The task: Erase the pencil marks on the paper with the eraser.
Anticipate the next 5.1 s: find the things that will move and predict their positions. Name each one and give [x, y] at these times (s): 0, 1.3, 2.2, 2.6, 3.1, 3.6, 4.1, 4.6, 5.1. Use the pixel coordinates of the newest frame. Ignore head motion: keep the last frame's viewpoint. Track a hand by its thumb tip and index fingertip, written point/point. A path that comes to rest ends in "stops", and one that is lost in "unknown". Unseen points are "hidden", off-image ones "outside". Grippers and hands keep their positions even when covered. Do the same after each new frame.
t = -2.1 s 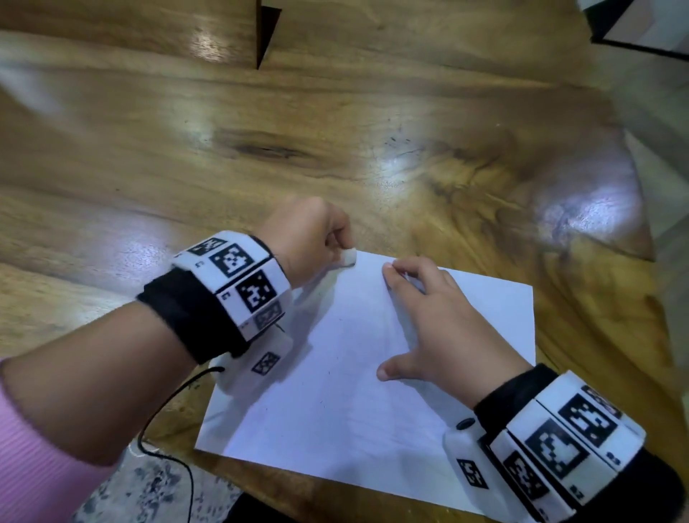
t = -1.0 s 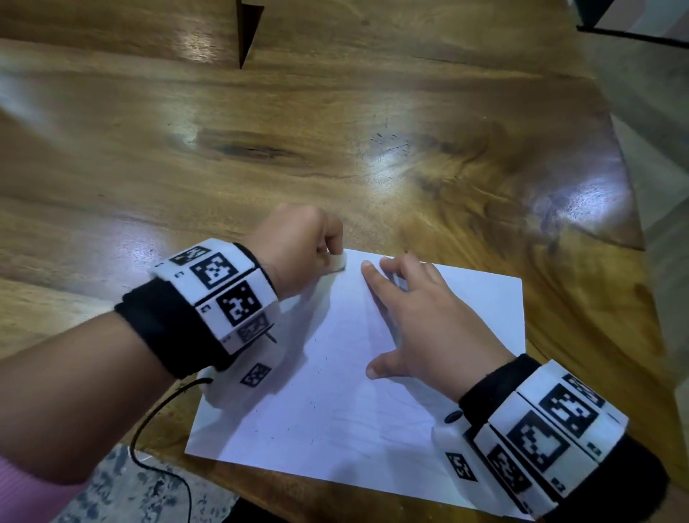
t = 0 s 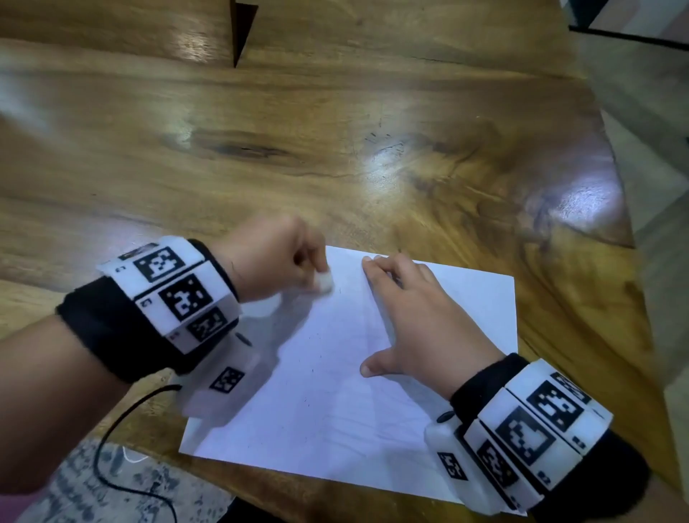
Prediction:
small white eraser: [322, 283] [350, 261] [351, 262] [346, 275] [332, 343] [327, 358] [350, 300] [344, 327] [320, 419]
left hand: [319, 284]/[325, 278] [353, 255]/[352, 252] [356, 257]/[354, 250] [347, 267]/[349, 266] [343, 340]/[325, 342] [325, 344]/[329, 345] [353, 300]/[351, 299] [354, 321]/[337, 331] [317, 408]/[316, 420]
right hand: [351, 372]/[356, 250] [352, 371]/[355, 252] [370, 367]/[361, 255] stops

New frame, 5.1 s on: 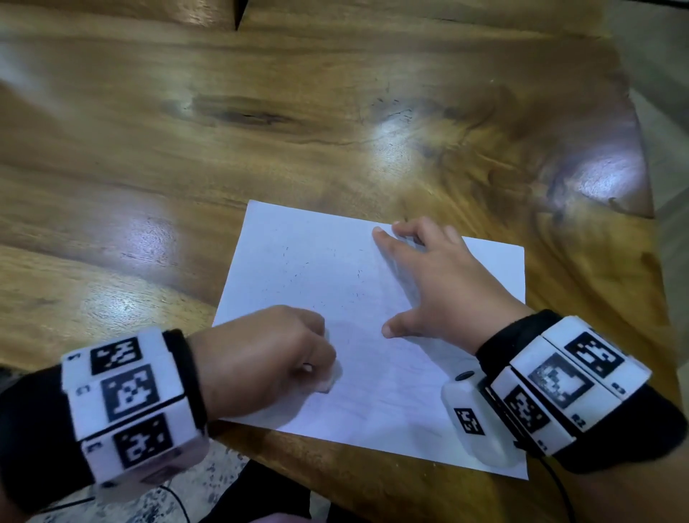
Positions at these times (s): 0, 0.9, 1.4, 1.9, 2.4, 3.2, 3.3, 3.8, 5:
small white eraser: [324, 383] [342, 377] [340, 340] [326, 408] [351, 377] [361, 342] [356, 385] [331, 417] [362, 367]
left hand: [321, 373]/[320, 383] [333, 372]/[336, 379] [336, 346]/[326, 353] [329, 398]/[319, 406] [348, 376]/[344, 383] [361, 347]/[351, 355] [355, 389]/[349, 395] [323, 415]/[319, 419] [360, 372]/[368, 363]
right hand: [377, 332]/[370, 223] [376, 332]/[370, 223] [377, 332]/[370, 224] [376, 332]/[371, 224] [376, 332]/[371, 223] [377, 333]/[371, 224] [377, 332]/[370, 224] [376, 332]/[371, 223] [392, 330]/[393, 232]

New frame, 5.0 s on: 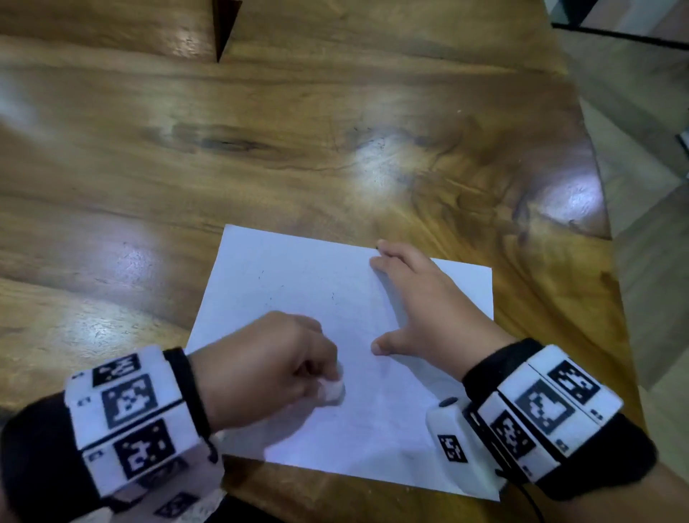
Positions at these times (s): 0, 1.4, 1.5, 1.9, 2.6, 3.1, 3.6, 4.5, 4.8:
small white eraser: [333, 390] [350, 254] [352, 277] [360, 295] [363, 284] [365, 326] [353, 345] [357, 304] [359, 356]
left hand: [330, 395]/[339, 385] [352, 249]/[351, 246] [355, 273]/[351, 270] [364, 292]/[362, 292] [365, 279]/[365, 282] [367, 321]/[359, 323] [359, 341]/[341, 344] [363, 305]/[354, 303] [359, 351]/[350, 356]
right hand: [365, 351]/[366, 254] [367, 349]/[365, 250] [369, 348]/[364, 249] [367, 349]/[371, 255] [367, 349]/[370, 256] [369, 350]/[376, 263] stops

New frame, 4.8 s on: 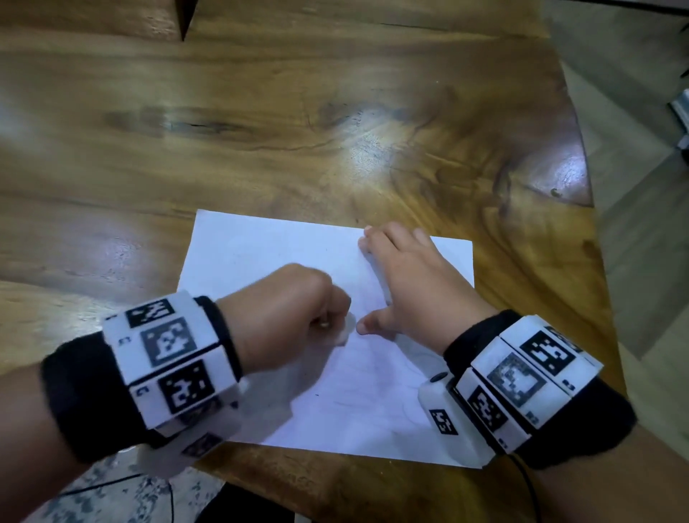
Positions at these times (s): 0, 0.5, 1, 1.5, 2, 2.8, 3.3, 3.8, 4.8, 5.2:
small white eraser: [338, 335] [340, 330] [319, 278] [313, 275] [339, 302] [346, 298] [343, 338] [316, 389] [347, 321] [339, 366]
left hand: [339, 331]/[328, 336] [347, 322]/[336, 319] [325, 277]/[316, 282] [317, 267]/[307, 274] [337, 298]/[329, 304] [352, 294]/[340, 299] [350, 333]/[332, 340] [309, 385]/[306, 393] [350, 327]/[336, 336] [347, 374]/[326, 381]

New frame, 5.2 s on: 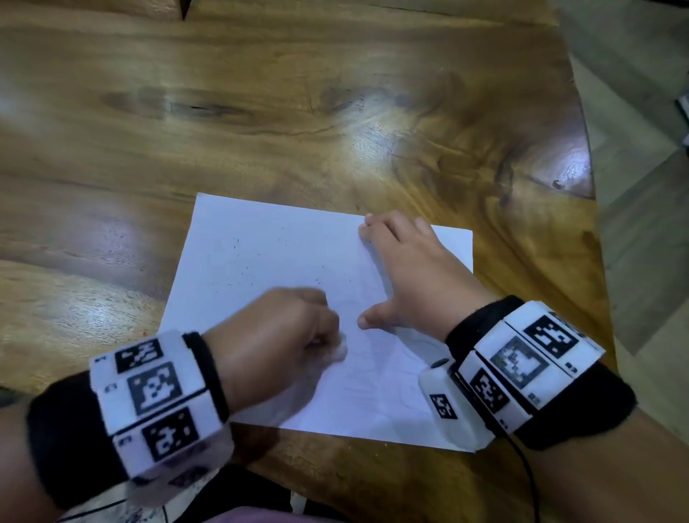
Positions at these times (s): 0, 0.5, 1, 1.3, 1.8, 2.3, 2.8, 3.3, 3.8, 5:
small white eraser: [337, 350] [344, 349] [346, 410] [328, 350] [317, 414] [346, 383] [325, 372] [297, 344] [305, 272] [322, 229]
white paper sheet with pencil marks: [315, 312] [315, 312] [315, 312] [315, 312] [315, 312] [315, 312] [318, 313] [314, 311] [274, 308] [272, 324]
left hand: [345, 358]/[324, 364] [350, 346]/[328, 355] [334, 409]/[327, 420] [332, 357]/[314, 368] [308, 415]/[300, 421] [340, 383]/[336, 391] [339, 370]/[322, 367] [300, 353]/[303, 347] [309, 278]/[307, 264] [335, 226]/[325, 220]
right hand: [351, 325]/[356, 227] [350, 323]/[355, 230] [351, 325]/[355, 225] [350, 323]/[354, 225] [351, 323]/[353, 226] [351, 323]/[353, 229] [403, 304]/[438, 217] [410, 285]/[440, 255] [387, 285]/[407, 224] [354, 319]/[358, 232]

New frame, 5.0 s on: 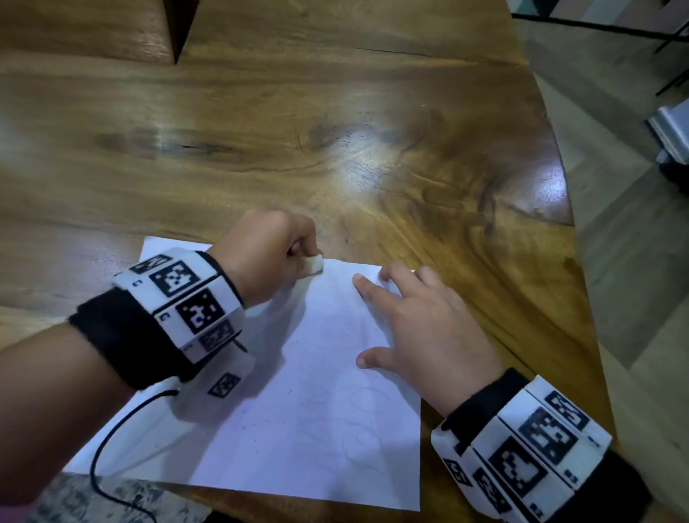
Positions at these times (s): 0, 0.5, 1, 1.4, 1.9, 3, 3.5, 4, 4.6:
small white eraser: [312, 264] [312, 287] [309, 284] [302, 327] [318, 260] [306, 302] [307, 290] [315, 275] [320, 270]
left hand: [325, 261]/[315, 255] [322, 288]/[305, 288] [317, 278]/[311, 274] [310, 325]/[296, 323] [322, 259]/[320, 253] [312, 295]/[307, 290] [318, 289]/[306, 286] [323, 271]/[314, 268] [326, 264]/[319, 263]
right hand: [346, 354]/[347, 266] [346, 356]/[348, 269] [349, 361]/[329, 257] [346, 359]/[326, 256] [346, 359]/[328, 255] [348, 392]/[329, 258] stops

